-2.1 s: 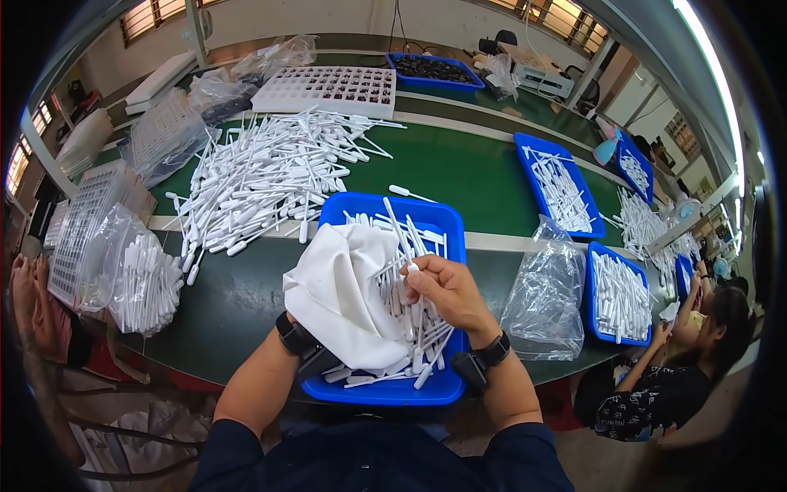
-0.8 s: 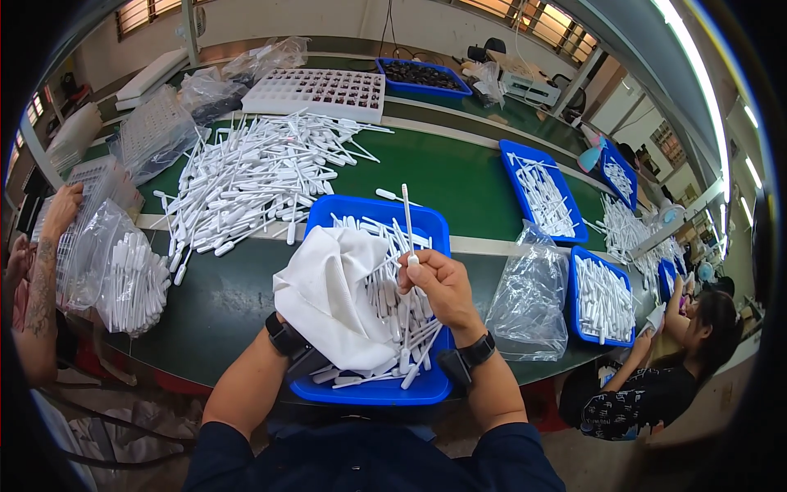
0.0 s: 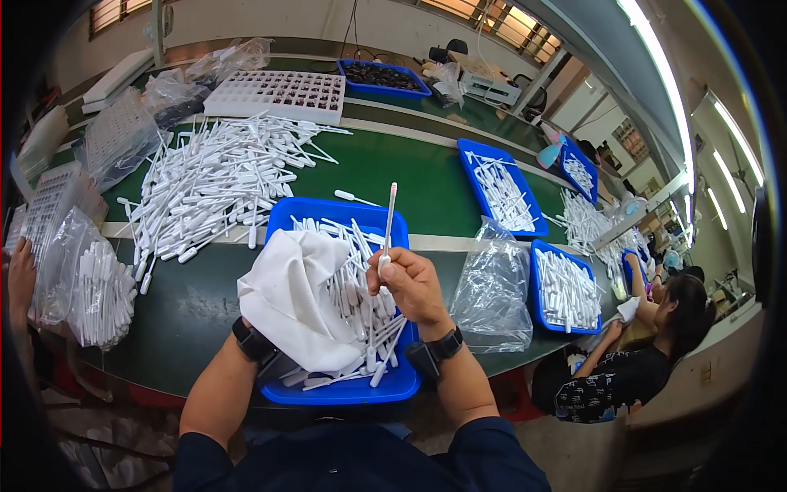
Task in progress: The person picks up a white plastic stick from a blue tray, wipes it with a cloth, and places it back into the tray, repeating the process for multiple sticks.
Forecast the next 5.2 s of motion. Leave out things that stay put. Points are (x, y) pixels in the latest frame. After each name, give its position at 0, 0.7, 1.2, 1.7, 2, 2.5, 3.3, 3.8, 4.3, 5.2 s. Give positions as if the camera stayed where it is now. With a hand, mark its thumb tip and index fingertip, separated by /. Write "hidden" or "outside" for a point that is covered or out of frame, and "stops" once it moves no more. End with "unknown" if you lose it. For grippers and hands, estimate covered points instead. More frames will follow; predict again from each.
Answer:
white cloth: (296, 299) (299, 300) (294, 300) (308, 302) (301, 304) (307, 303) (297, 306) (295, 291) (344, 295) (347, 299)
white plastic stick: (389, 228) (490, 225) hidden hidden hidden hidden hidden hidden hidden hidden
white plastic stick: (355, 199) (355, 199) (355, 199) (355, 192) (353, 162) (404, 205) (407, 204) (375, 207) (325, 239) (350, 236)
left hand: (302, 260)/(314, 253) (303, 259)/(315, 257) (320, 270)/(318, 261) (309, 264)/(321, 256) (309, 263)/(322, 256) (325, 275)/(328, 264) (296, 264)/(312, 263) (296, 256)/(318, 257) (375, 279)/(375, 254) (372, 281)/(372, 246)
right hand: (389, 264)/(374, 262) (500, 215)/(492, 220) (403, 179)/(406, 174) (348, 187)/(349, 177) (393, 166)/(391, 162) (407, 240)/(396, 237) (404, 241)/(392, 236) (385, 254)/(373, 252) (362, 289)/(354, 287) (348, 300)/(352, 269)

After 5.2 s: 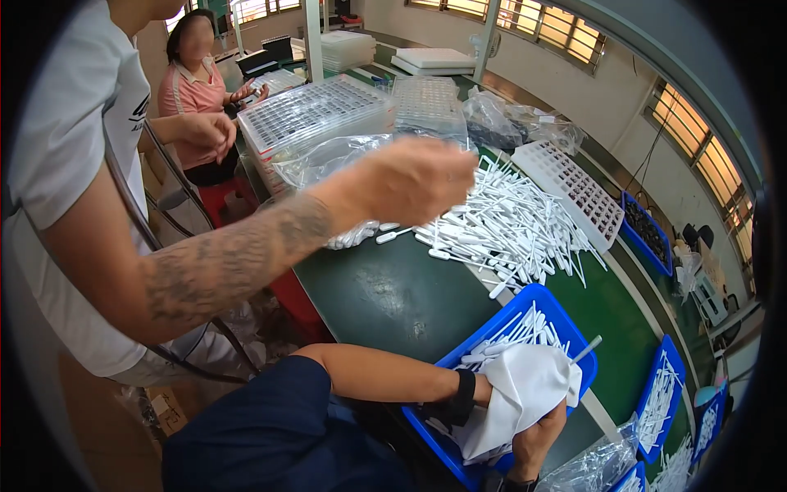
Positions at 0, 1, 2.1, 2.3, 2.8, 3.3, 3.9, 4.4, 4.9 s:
white cloth: (519, 391) (502, 399) (454, 367) (460, 360) (486, 358) (496, 363) (494, 348) (519, 347) (511, 350)
white plastic stick: (580, 355) (568, 398) (550, 369) (566, 386) hidden hidden hidden hidden hidden
white plastic stick: hidden hidden hidden hidden hidden (536, 238) (569, 239) (549, 308) (571, 323)
left hand: (548, 395)/(568, 371) (533, 407)/(545, 397) (476, 359)/(494, 355) (467, 333)/(483, 332) (507, 320)/(530, 329) (492, 305)/(511, 312) (461, 283)/(480, 288) (540, 341)/(553, 339) (522, 338)/(539, 329)
right hand: (523, 393)/(545, 375) (588, 395)/(574, 397) (550, 389)/(547, 384) (539, 396)/(539, 389) (564, 391)/(573, 382) (532, 246)/(533, 241) (562, 273)/(565, 270) (534, 359)/(528, 355) (524, 376)/(529, 357)

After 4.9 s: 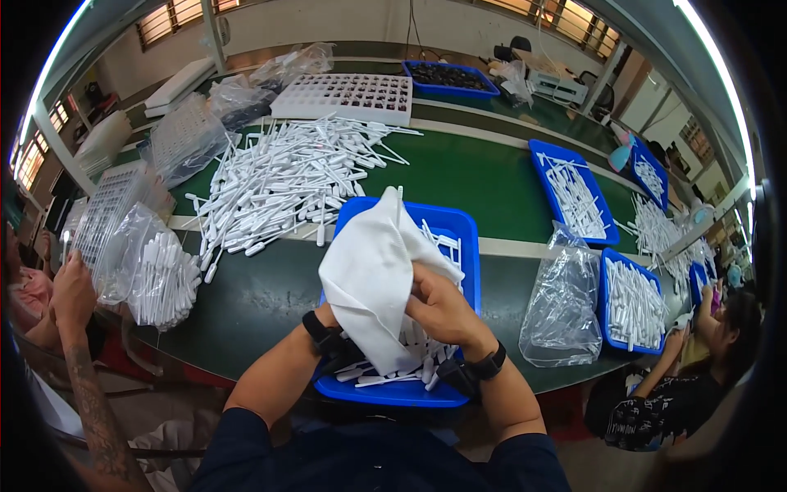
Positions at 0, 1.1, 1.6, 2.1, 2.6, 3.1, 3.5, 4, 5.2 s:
white cloth: (375, 273) (374, 313) (372, 312) (375, 311) (366, 305) (382, 321) (376, 312) (366, 258) (357, 285)
white plastic stick: (400, 212) (440, 254) (441, 251) (446, 259) (434, 243) hidden hidden hidden hidden
white plastic stick: hidden hidden hidden hidden hidden hidden hidden (358, 199) (389, 287)
left hand: (373, 257)/(386, 235) (382, 294)/(395, 274) (389, 301)/(400, 279) (418, 296)/(430, 270) (390, 287)/(398, 267) (409, 312)/(426, 290) (401, 294)/(413, 272) (402, 263)/(407, 240) (380, 265)/(382, 236)
right hand: (396, 289)/(389, 269) (426, 255)/(415, 258) (428, 252)/(416, 256) (441, 254)/(427, 261) (442, 245)/(445, 245) (327, 230)/(347, 215) (335, 216)/(357, 213) (386, 236)/(381, 253) (394, 303)/(395, 297)

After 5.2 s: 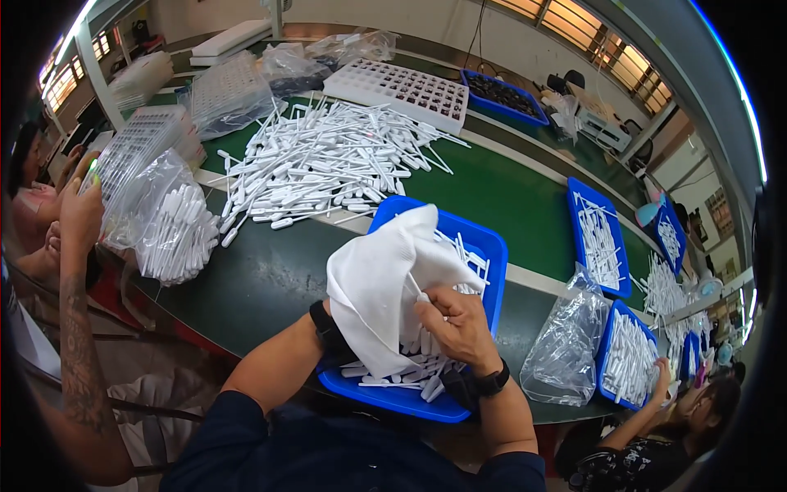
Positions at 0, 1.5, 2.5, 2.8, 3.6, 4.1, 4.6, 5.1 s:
white cloth: (387, 283) (390, 316) (394, 320) (403, 334) (426, 325) (386, 303) (381, 301) (399, 283)
white plastic stick: (418, 292) (466, 271) hidden hidden hidden hidden hidden hidden
white plastic stick: hidden hidden hidden hidden (467, 186) (474, 246) (460, 250) (437, 293)
left hand: (416, 269)/(421, 240) (427, 304)/(433, 281) (428, 317)/(451, 286) (398, 295)/(417, 265) (434, 291)/(451, 272) (402, 269)/(420, 262) (387, 261)/(408, 257) (423, 288)/(423, 254)
right hand: (420, 309)/(420, 303) (454, 273)/(446, 269) (428, 214)/(431, 208) (320, 199)/(317, 198) (476, 206)/(480, 200) (491, 280)/(486, 273) (479, 287)/(474, 278) (437, 308)/(440, 300)

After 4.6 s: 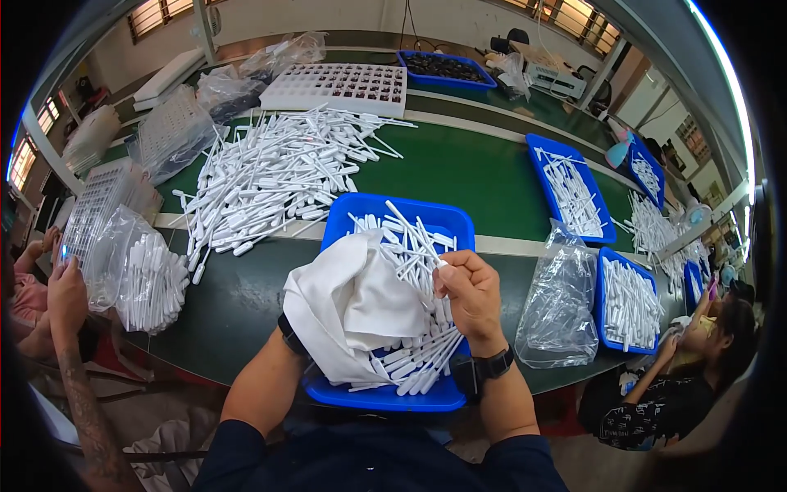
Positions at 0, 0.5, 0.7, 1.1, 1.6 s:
white cloth: (348, 305) (362, 284) (359, 286) (364, 275) (399, 320)
white plastic stick: (417, 236) (404, 284) (406, 284) hidden hidden
left hand: (343, 264)/(366, 255) (388, 283)/(380, 249) (384, 284)/(379, 250) (385, 270)/(380, 237) (420, 308)/(431, 284)
right hand: (446, 269)/(439, 261) (407, 300)/(409, 291) (405, 299)/(411, 291) (403, 300)/(404, 286) (440, 284)/(440, 267)

